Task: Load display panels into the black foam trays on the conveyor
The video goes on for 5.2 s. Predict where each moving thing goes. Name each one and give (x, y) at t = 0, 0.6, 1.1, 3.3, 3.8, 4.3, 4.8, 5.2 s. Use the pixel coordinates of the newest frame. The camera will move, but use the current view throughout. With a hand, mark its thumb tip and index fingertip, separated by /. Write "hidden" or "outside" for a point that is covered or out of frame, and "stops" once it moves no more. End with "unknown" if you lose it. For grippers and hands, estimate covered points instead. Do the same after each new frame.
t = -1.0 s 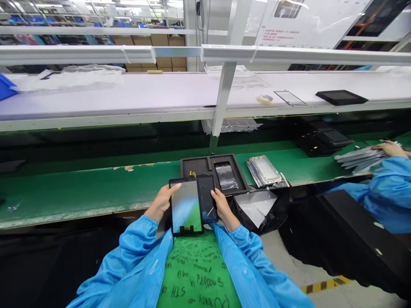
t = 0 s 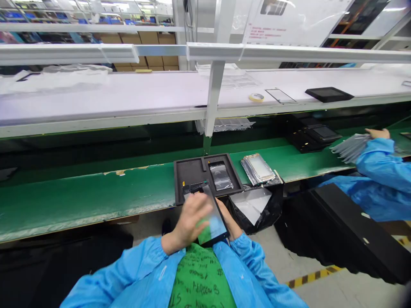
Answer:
silver-backed display panel: (208, 216) (195, 195) (191, 181) hidden (191, 183) stops
silver-backed display panel: hidden hidden hidden (41, 170) (119, 239) (173, 206) (205, 187) (221, 177)
left hand: (208, 219)/(211, 205) (193, 191)/(191, 194) (171, 203)/(169, 204) unknown
right hand: (209, 202)/(204, 200) (200, 189)/(200, 188) (197, 175)/(199, 173) (57, 165)/(49, 167) (137, 214)/(132, 207) unknown

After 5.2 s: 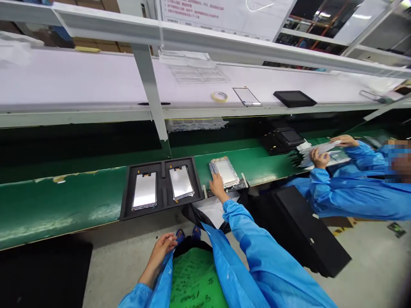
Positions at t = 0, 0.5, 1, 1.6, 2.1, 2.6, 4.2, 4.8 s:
framed touchscreen glass: (225, 172) (224, 172) (227, 174) (244, 213) (242, 249) (238, 264) hidden (218, 219)
clear protective film: hidden hidden hidden (246, 212) (255, 218) hidden hidden hidden
left hand: (174, 237)/(173, 236) (183, 239)/(181, 239) (224, 211)/(220, 211) (241, 215)/(240, 207) (249, 272)/(239, 243) (237, 281)/(235, 260) unknown
right hand: (210, 182)/(212, 174) (223, 184)/(227, 175) (239, 181)/(236, 175) (256, 251)/(246, 234) (272, 206)/(270, 203) (255, 232)/(250, 231) unknown

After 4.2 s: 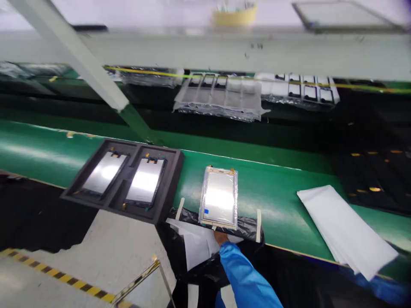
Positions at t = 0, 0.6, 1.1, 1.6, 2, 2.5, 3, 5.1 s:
framed touchscreen glass: hidden (126, 284) (228, 157) (335, 23) (325, 28) stops
framed touchscreen glass: (220, 197) (220, 197) (220, 197) (220, 197) (220, 197) (220, 197) (215, 205) hidden

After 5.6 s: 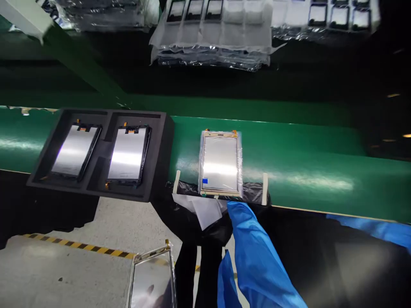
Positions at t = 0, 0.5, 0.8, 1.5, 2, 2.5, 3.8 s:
framed touchscreen glass: hidden (143, 278) (127, 283) outside outside outside outside
white separator sheet: (213, 220) (196, 214) hidden hidden hidden hidden hidden
clear protective film: hidden hidden (126, 280) outside outside hidden hidden

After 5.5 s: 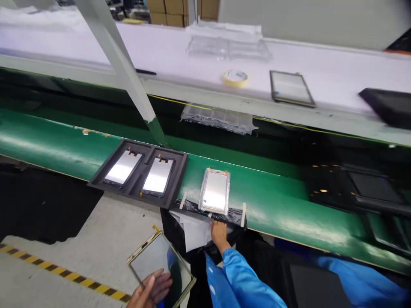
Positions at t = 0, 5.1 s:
framed touchscreen glass: (161, 272) (289, 85)
black plastic trash bag: (200, 234) (193, 248)
left hand: (151, 275)/(162, 271) (187, 292)/(193, 287)
right hand: (211, 221)/(208, 216) (218, 211)/(211, 198)

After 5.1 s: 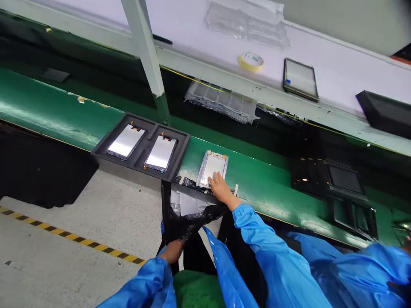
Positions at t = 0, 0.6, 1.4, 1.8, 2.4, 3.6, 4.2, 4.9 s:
framed touchscreen glass: (213, 169) (213, 170) (175, 219) (163, 235) (154, 269) (135, 294) (112, 272) (103, 245)
clear protective film: hidden hidden hidden hidden hidden (137, 291) (137, 268) hidden
black plastic trash bag: (190, 216) (186, 230) outside stops
left hand: (182, 248)/(187, 245) (174, 248)/(179, 236) (163, 205)/(178, 209) (150, 229)/(170, 222) outside/(141, 288) outside/(127, 293) (105, 281)/(124, 243) (102, 254)/(98, 255)
right hand: (215, 188)/(209, 178) (213, 188)/(208, 176) (175, 243)/(170, 232) (154, 270)/(156, 268) (124, 289)/(128, 285) (178, 283)/(183, 268) (137, 287)/(153, 263) unknown

